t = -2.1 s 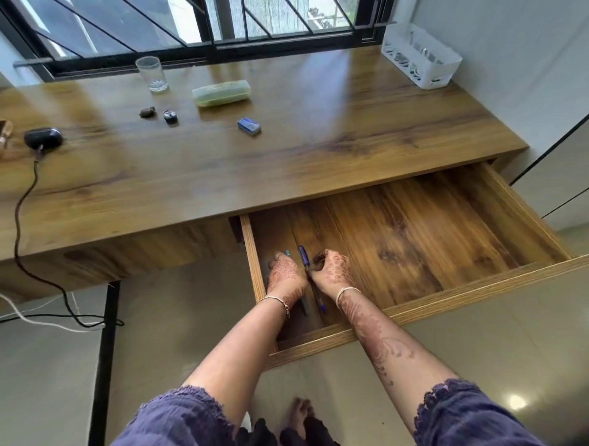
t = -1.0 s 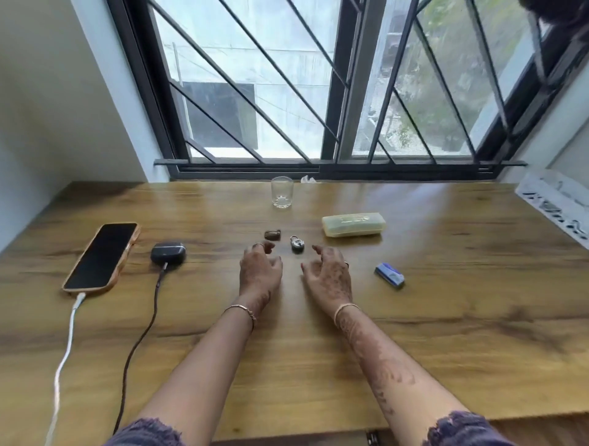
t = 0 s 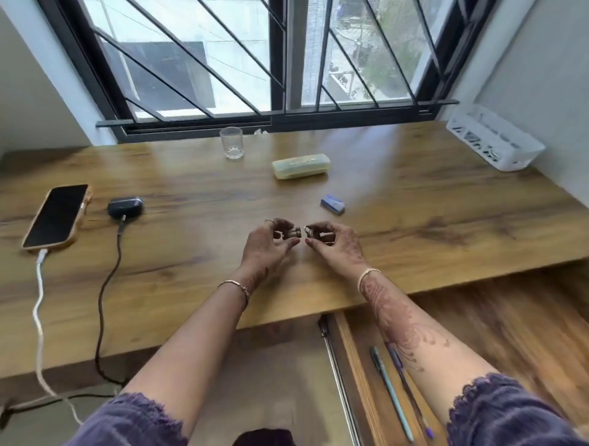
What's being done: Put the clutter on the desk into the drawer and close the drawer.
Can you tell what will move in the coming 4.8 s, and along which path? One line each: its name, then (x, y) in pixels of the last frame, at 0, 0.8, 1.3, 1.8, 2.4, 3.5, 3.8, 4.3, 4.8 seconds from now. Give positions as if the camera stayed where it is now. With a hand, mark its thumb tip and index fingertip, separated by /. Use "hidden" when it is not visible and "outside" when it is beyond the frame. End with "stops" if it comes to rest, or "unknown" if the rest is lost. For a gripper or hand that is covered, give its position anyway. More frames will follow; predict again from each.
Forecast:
small dark bronze metal trinket: (292, 234) (419, 338) (424, 373) (423, 383) stops
small round silver trinket: (311, 233) (451, 352) (450, 370) (450, 373) hidden hidden hidden (445, 371) (445, 371)
pale green plastic case: (301, 166) (301, 166) (301, 166) (301, 166) (301, 166) (305, 167) (317, 171) (396, 246) (421, 321)
small blue and white box: (332, 204) (332, 204) (332, 204) (332, 204) (332, 204) (335, 204) (343, 202) (436, 266) (495, 352)
left hand: (298, 241)/(293, 229) (428, 356)/(425, 330) (430, 384)/(436, 365) (426, 376)/(435, 371) (422, 324)/(427, 315) (304, 176)/(298, 155) (315, 182)/(307, 161) (400, 271)/(387, 234) (426, 344)/(414, 303)
right hand: (306, 242)/(308, 229) (447, 366)/(448, 351) (449, 372)/(455, 367) (445, 377)/(455, 367) (447, 328)/(460, 305) (327, 204)/(336, 196) (334, 202)/(341, 194) (431, 275)/(435, 257) (486, 357)/(490, 344)

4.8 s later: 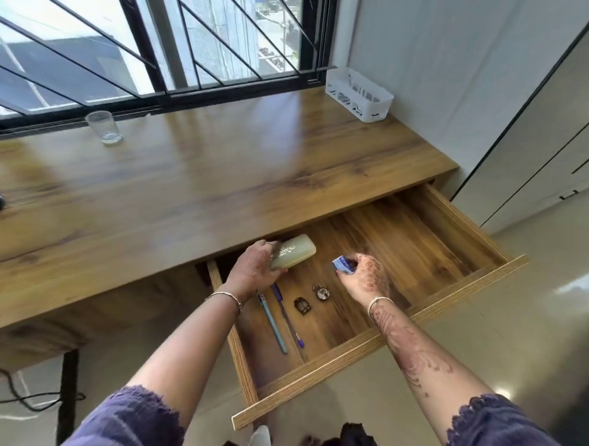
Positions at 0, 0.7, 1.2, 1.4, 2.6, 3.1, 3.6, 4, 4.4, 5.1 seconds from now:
small blue and white box: (344, 265) (339, 278) hidden hidden hidden hidden hidden (339, 280) stops
small clear drinking glass: (104, 127) (104, 127) (104, 127) (104, 127) (105, 125) (119, 122) (203, 142) (304, 192) (358, 241) (344, 234)
left hand: (286, 270)/(279, 240) (284, 267)/(276, 245) (291, 258)/(286, 235) (264, 235)/(259, 216) (116, 131)/(96, 121) (132, 130)/(116, 119) (219, 153)/(198, 135) (319, 203)/(303, 180) (362, 253)/(346, 232) (327, 255)/(332, 239)
right hand: (338, 270)/(343, 261) (332, 284)/(340, 274) (316, 252)/(332, 231) (280, 231)/(298, 202) (117, 137)/(119, 116) (129, 141)/(134, 116) (204, 164)/(218, 135) (301, 210)/(311, 181) (339, 254)/(356, 230) (336, 252)/(347, 234)

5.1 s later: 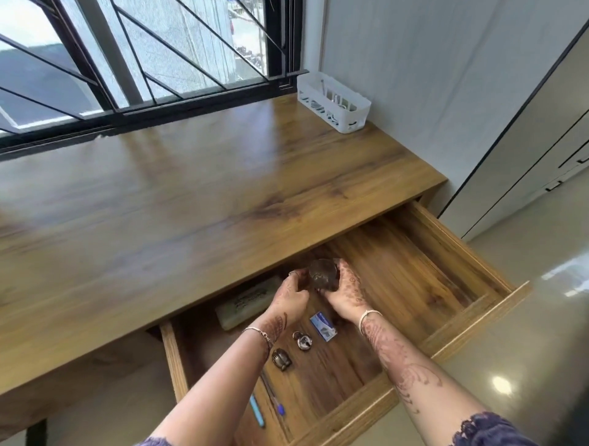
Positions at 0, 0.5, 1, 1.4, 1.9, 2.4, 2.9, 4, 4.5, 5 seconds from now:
small clear drinking glass: (322, 274) (321, 273) (323, 281) (317, 311) (317, 311) (317, 311) (317, 311) hidden hidden hidden
wooden desk drawer: (341, 322) (341, 322) (341, 322) (341, 322) (341, 322) (333, 330) (323, 301) (310, 262) (310, 257) (314, 258)
left hand: (305, 297)/(311, 274) (306, 296)/(311, 273) (302, 306)/(304, 280) (328, 371)/(336, 352) (360, 428)/(358, 395) outside/(370, 410) (324, 409)/(351, 369) (284, 320)/(287, 271) (255, 278)/(259, 237) (258, 275)/(260, 235)
right hand: (316, 289)/(328, 265) (315, 289)/(325, 266) (318, 294)/(346, 261) (358, 319)/(383, 296) (394, 367)/(445, 353) (394, 380)/(413, 371) (373, 350)/(386, 339) (311, 257)/(320, 259) (279, 225)/(300, 245) (283, 227)/(310, 248)

